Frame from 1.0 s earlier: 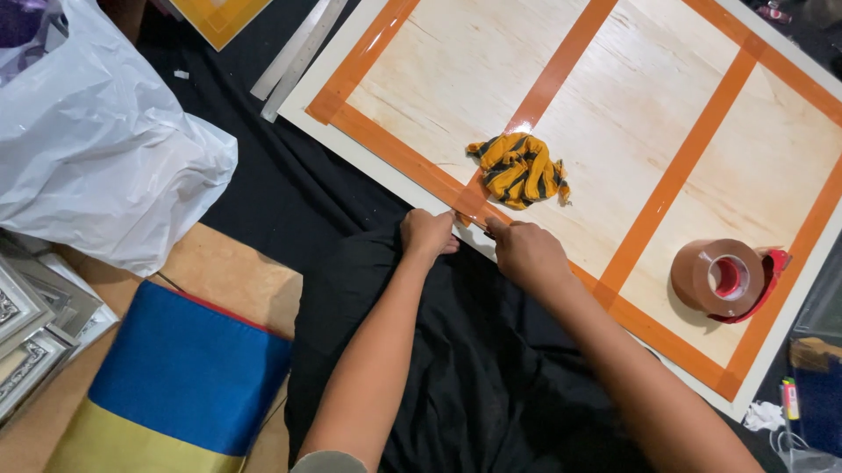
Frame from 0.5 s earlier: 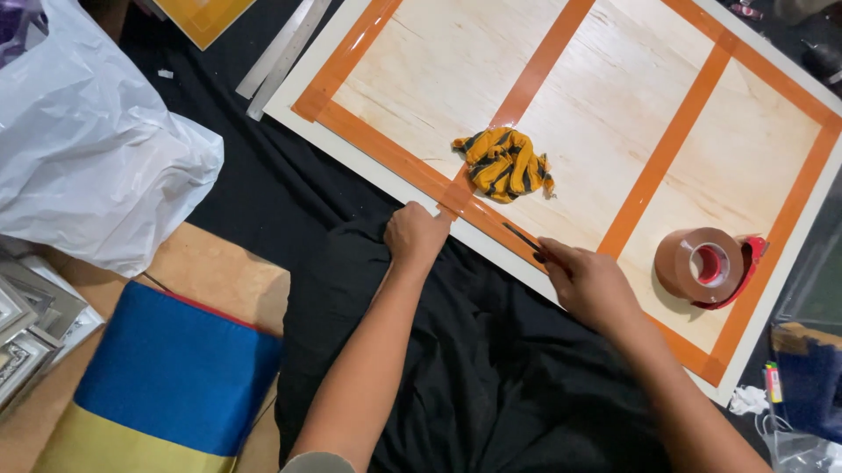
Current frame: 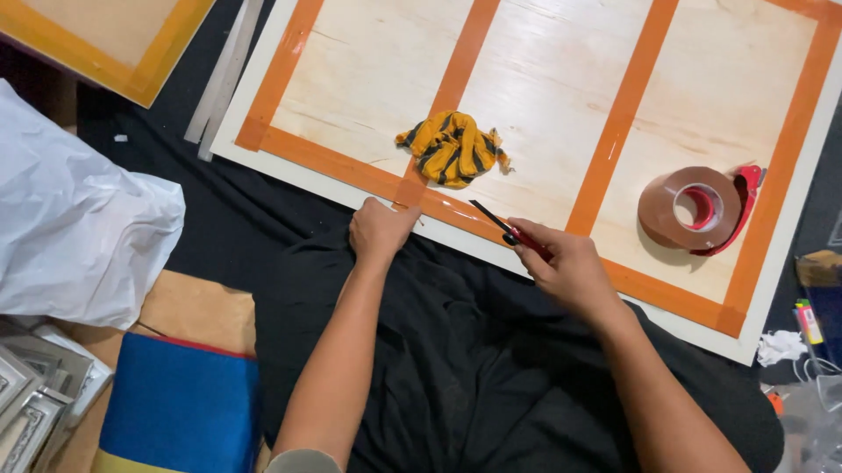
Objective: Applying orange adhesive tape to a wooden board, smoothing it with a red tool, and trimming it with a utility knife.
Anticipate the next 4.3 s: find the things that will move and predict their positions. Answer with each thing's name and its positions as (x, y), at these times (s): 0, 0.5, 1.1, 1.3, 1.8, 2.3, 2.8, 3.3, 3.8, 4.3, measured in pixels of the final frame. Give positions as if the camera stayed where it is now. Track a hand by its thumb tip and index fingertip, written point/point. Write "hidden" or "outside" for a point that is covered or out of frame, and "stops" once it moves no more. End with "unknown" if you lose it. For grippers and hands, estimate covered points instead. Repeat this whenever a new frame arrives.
red utility knife: (517, 238) (521, 234) (531, 229) (532, 226) (533, 225) (546, 217) (500, 242) (502, 240) (500, 234) (519, 225)
small scrap of orange tape: (405, 210) (408, 208) (409, 213) (404, 211) (375, 207) (399, 218) hidden hidden hidden (497, 230)
left hand: (417, 208)/(382, 212) (417, 212)/(383, 212) (417, 213)/(395, 218) (411, 212)/(391, 215) (365, 203)/(359, 207) (397, 201)/(395, 226) (480, 229)/(479, 240) (452, 198)/(480, 217) (470, 205)/(488, 201) (460, 196)/(482, 203)
right hand: (520, 249)/(512, 219) (525, 243)/(514, 216) (534, 237)/(525, 213) (535, 236)/(528, 213) (537, 237)/(528, 213) (528, 227)/(535, 220) (477, 250)/(483, 245) (482, 242)/(492, 249) (484, 239)/(495, 230) (501, 232)/(507, 238)

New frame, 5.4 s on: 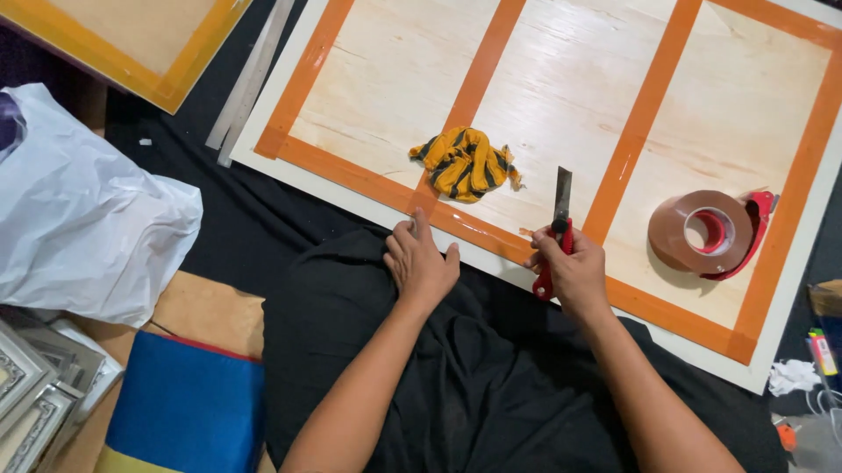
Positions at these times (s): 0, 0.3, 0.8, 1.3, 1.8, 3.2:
red utility knife: (559, 230) (565, 229) (588, 224) (599, 221) (609, 215) (528, 247)
small scrap of orange tape: (526, 233) (532, 231) (557, 235) (565, 233) (575, 216) (498, 250)
left hand: (462, 248)/(427, 220) (463, 254)/(419, 229) (426, 237)/(370, 217) (427, 228)/(364, 226) (421, 234)/(383, 212) (488, 248)/(488, 251)
right hand: (536, 235)/(536, 239) (542, 235)/(543, 235) (562, 232)/(562, 224) (571, 232)/(570, 224) (580, 222)/(579, 219) (514, 242)/(515, 256)

